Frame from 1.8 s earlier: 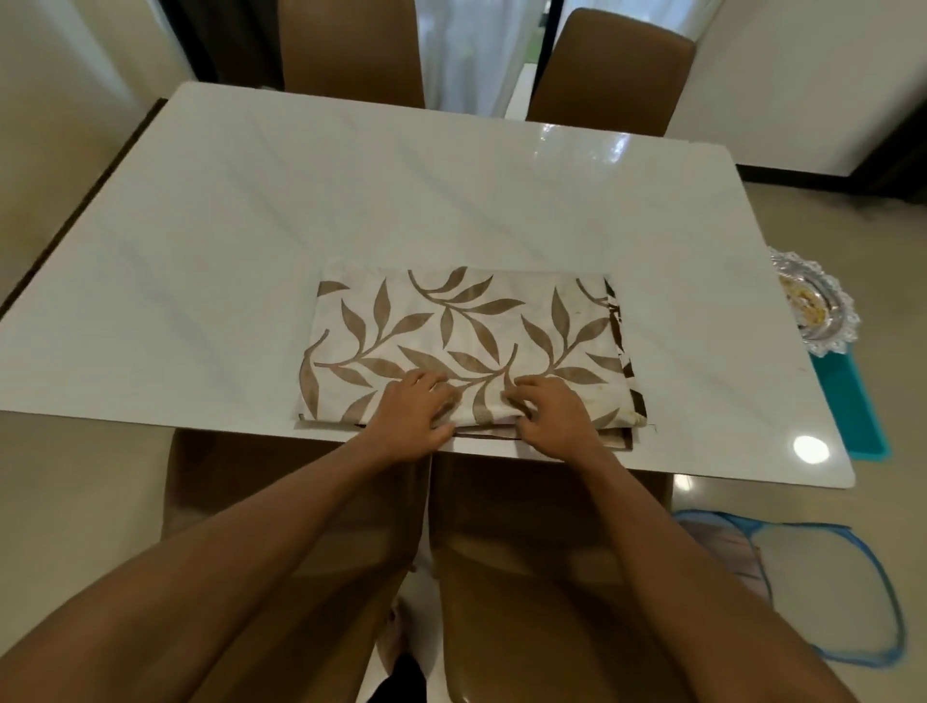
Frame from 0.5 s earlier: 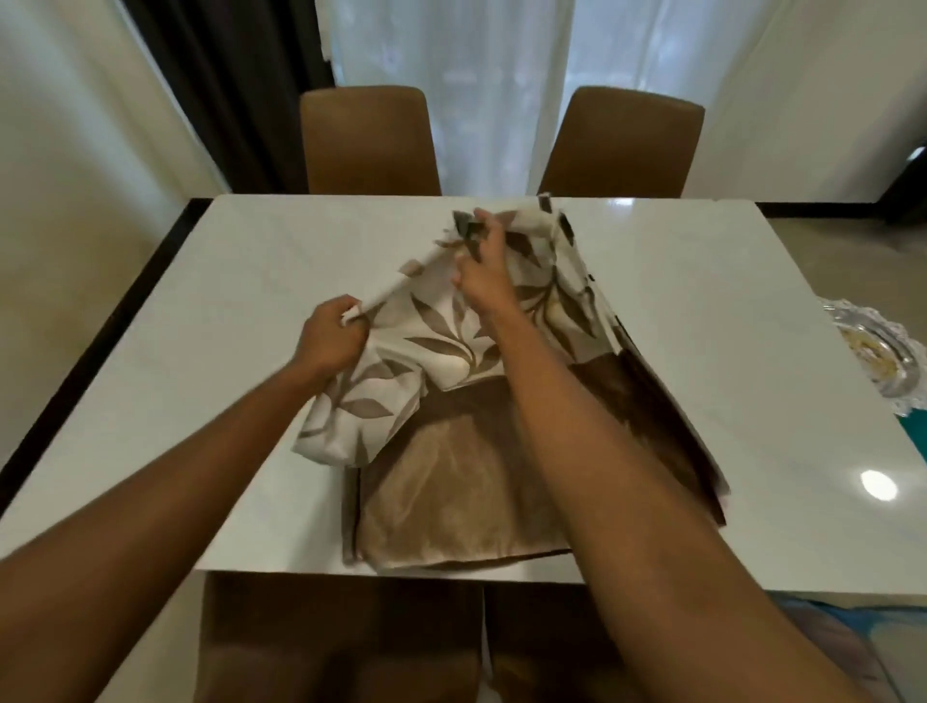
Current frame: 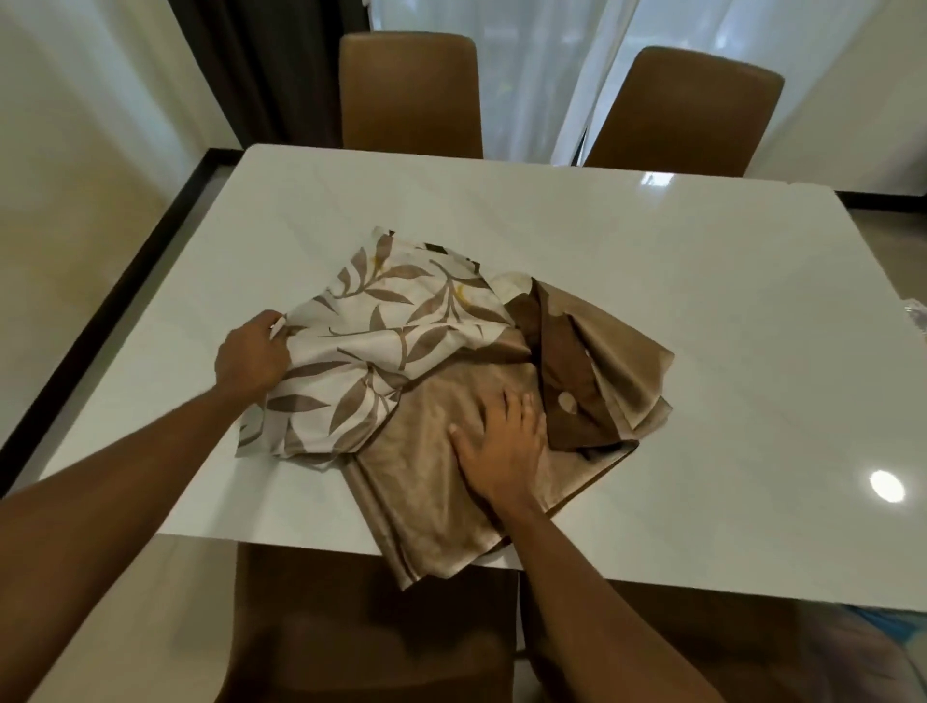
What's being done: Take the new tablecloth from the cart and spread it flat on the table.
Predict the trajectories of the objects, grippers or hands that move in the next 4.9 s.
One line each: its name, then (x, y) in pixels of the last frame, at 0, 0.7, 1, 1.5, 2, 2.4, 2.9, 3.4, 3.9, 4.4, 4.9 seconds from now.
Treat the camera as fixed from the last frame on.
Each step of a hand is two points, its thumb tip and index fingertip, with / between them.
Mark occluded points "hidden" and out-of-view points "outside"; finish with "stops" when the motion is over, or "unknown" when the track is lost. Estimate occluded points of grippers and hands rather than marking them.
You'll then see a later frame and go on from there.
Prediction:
brown and cream leaf-patterned tablecloth: (449, 399) (464, 401) (481, 406) (512, 408) (534, 416) (520, 409) (497, 418) (495, 410) (476, 405) (456, 394) (446, 391)
left hand: (278, 329)/(282, 328) (376, 403)/(375, 373) (460, 473)/(450, 423) (648, 544)/(639, 500) (634, 421)/(631, 427) (507, 372)/(478, 364) (278, 402)/(257, 382) (456, 364)/(444, 329) (277, 301)/(252, 257) (216, 379)/(222, 346) (259, 441)/(242, 405)
right hand: (456, 426)/(483, 400) (516, 413)/(520, 392) (510, 488)/(520, 444) (693, 512)/(690, 507) (660, 523)/(661, 511) (582, 497)/(595, 455) (528, 445)/(533, 424) (516, 342)/(524, 325) (433, 322)/(437, 306) (405, 325)/(416, 306) (374, 396)/(375, 380)

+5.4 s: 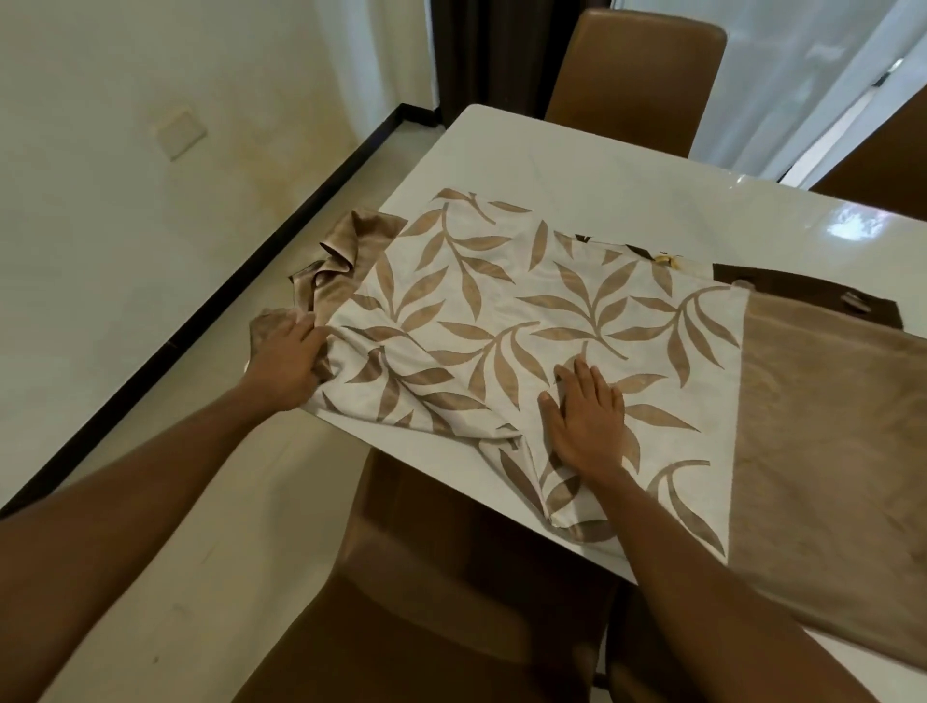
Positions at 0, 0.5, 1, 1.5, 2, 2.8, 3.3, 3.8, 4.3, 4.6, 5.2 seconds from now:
brown and cream leaf-patterned tablecloth: (601, 391) (584, 402) (606, 402) (641, 403) (629, 379) (696, 381) (719, 369) (701, 389) (728, 404) (735, 409) (778, 450)
left hand: (317, 373)/(326, 333) (370, 365)/(343, 380) (491, 408)/(493, 375) (625, 445)/(614, 406) (680, 444)/(641, 419) (736, 346)/(703, 307) (759, 291)/(725, 258) (641, 383)/(634, 362) (539, 436)/(514, 419) (521, 458)/(507, 471) (665, 590)/(686, 580)
right hand: (548, 394)/(564, 370) (548, 435)/(567, 402) (636, 442)/(647, 408) (712, 454)/(750, 429) (667, 363)/(665, 342) (746, 320)/(762, 296) (749, 356)/(753, 339) (733, 358)/(752, 337) (593, 510)/(603, 470) (584, 512)/(597, 462) (646, 496)/(632, 476)

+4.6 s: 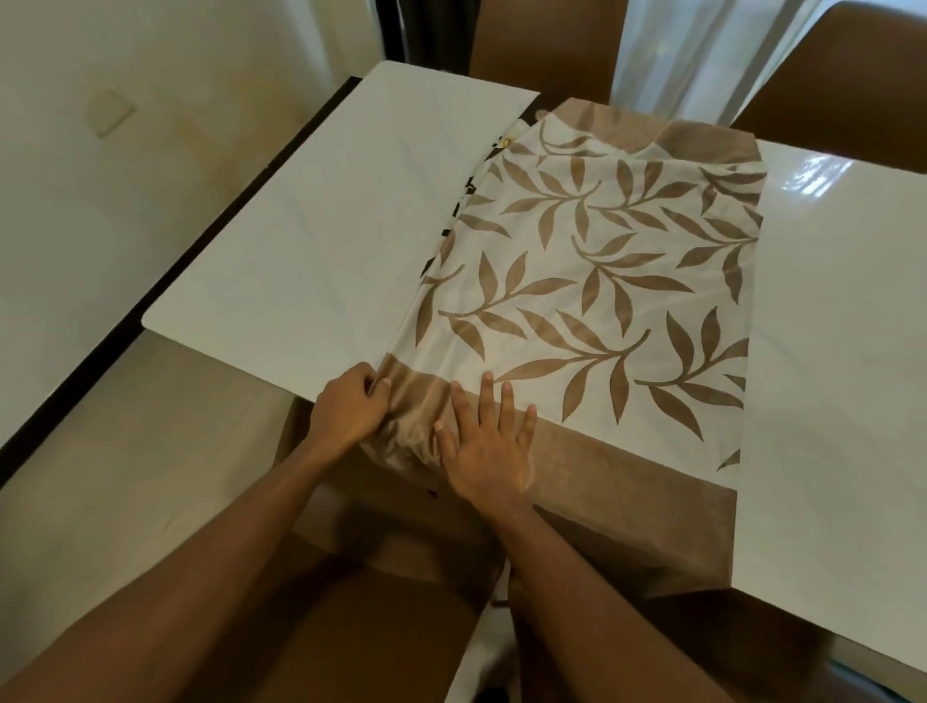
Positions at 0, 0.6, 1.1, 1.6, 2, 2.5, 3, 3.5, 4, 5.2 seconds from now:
brown and cream leaf-patterned tablecloth: (579, 319) (577, 337) (578, 329) (562, 319) (589, 351) (621, 340) (690, 347) (671, 355) (647, 351) (741, 381)
left hand: (388, 378)/(376, 391) (479, 468)/(494, 456) (452, 440)/(445, 400) (489, 465)/(471, 390) (457, 422)/(409, 372) (621, 393)/(609, 351) (674, 354)/(622, 319) (603, 377)/(562, 340) (685, 330)/(657, 300) (767, 399)/(726, 366)
right hand: (443, 422)/(462, 380) (474, 392)/(475, 381) (630, 411)/(647, 396) (569, 469)/(560, 458) (852, 541)/(868, 532) (722, 415)/(743, 386) (882, 446)/(912, 428) (848, 530)/(874, 517) (790, 383)/(808, 359) (882, 497)/(900, 472)

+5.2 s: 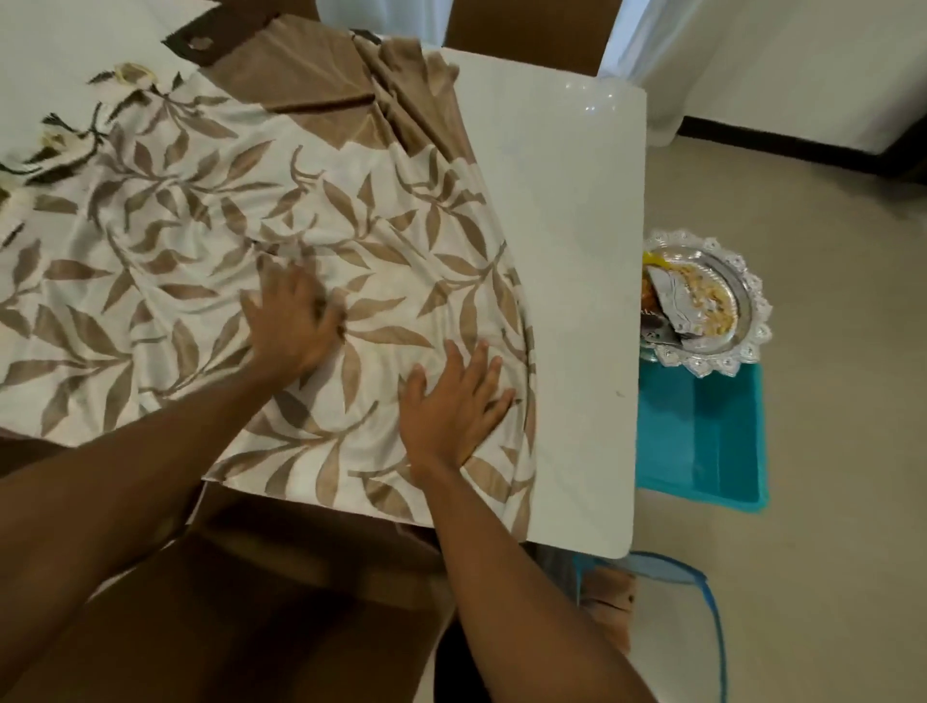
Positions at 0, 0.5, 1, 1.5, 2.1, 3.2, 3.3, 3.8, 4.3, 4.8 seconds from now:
brown and cream leaf-patterned tablecloth: (282, 283) (244, 287) (274, 274) (328, 238) (357, 231) (420, 188) (423, 191) (426, 193) (428, 201) (421, 234)
left hand: (337, 299)/(315, 273) (372, 325)/(351, 297) (388, 211)/(361, 197) (411, 165)/(386, 157) (446, 131)/(415, 130) (502, 117)/(476, 97) (520, 123)/(494, 100) (525, 119)/(501, 92) (568, 154)/(548, 134) (567, 196)/(548, 172)
right hand: (421, 372)/(453, 347) (421, 355)/(451, 328) (430, 194)/(439, 167) (496, 228)/(515, 216) (511, 160)/(527, 140) (546, 82)/(540, 89) (567, 83)/(561, 79) (602, 101)/(604, 99) (633, 117)/(633, 107) (642, 160)/(645, 141)

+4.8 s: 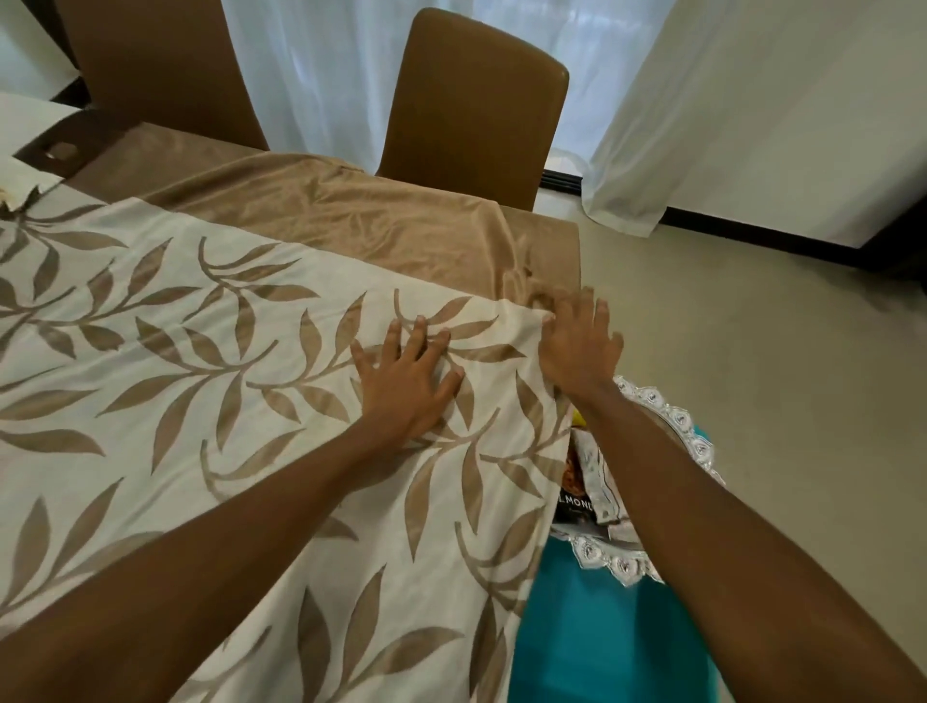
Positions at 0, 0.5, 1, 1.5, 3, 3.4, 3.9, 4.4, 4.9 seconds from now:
brown and cream leaf-patterned tablecloth: (268, 413) (186, 483) (82, 563) (85, 584) (126, 647) (129, 632) (96, 587) outside outside
left hand: (457, 366)/(443, 328) (398, 564)/(386, 500) outside outside outside outside outside/(114, 696) outside outside
right hand: (554, 321)/(562, 295) (493, 453)/(516, 415) outside/(487, 639) outside outside outside outside outside outside

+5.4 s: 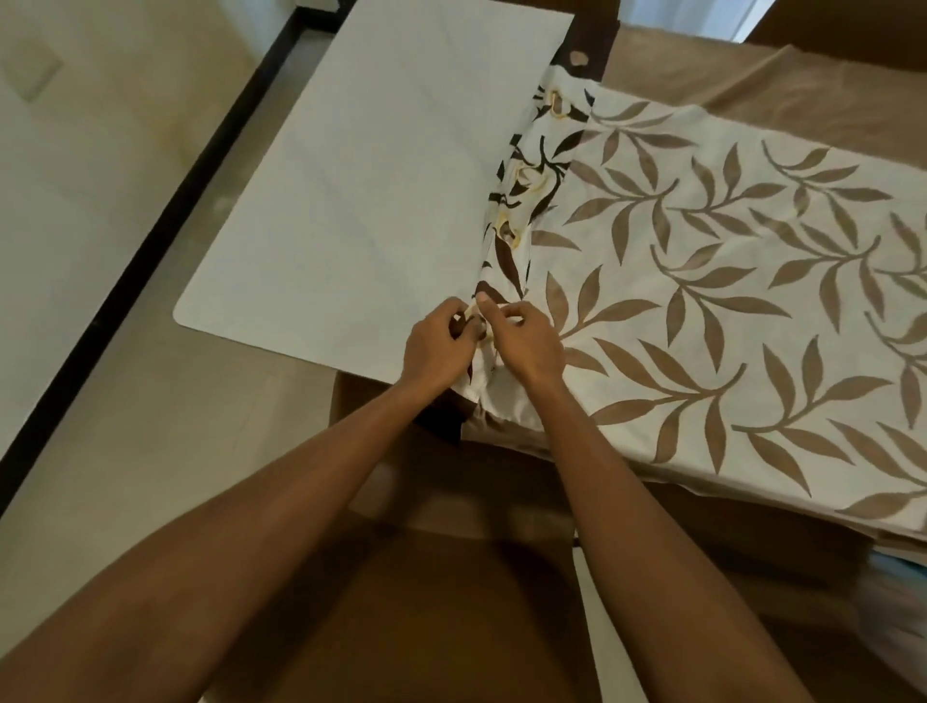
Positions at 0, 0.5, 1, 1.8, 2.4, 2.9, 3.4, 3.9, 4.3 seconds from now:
brown and cream leaf-patterned tablecloth: (695, 275) (702, 269) (716, 284) (745, 285) (772, 288) (717, 272) (524, 242) (426, 212) (468, 217)
left hand: (477, 317)/(473, 322) (458, 334)/(478, 322) (416, 327)/(424, 334) (520, 392)/(525, 342) (542, 353)/(535, 310) (529, 295)/(529, 257) (357, 268)/(363, 232) (257, 239)/(265, 221) (358, 141)/(367, 125)
right hand: (483, 293)/(494, 318) (471, 317)/(463, 337) (584, 337)/(572, 326) (645, 397)/(645, 367) (618, 351)/(623, 324) (552, 308)/(570, 279) (370, 267)/(400, 243) (307, 220)/(325, 197) (405, 150)/(410, 136)

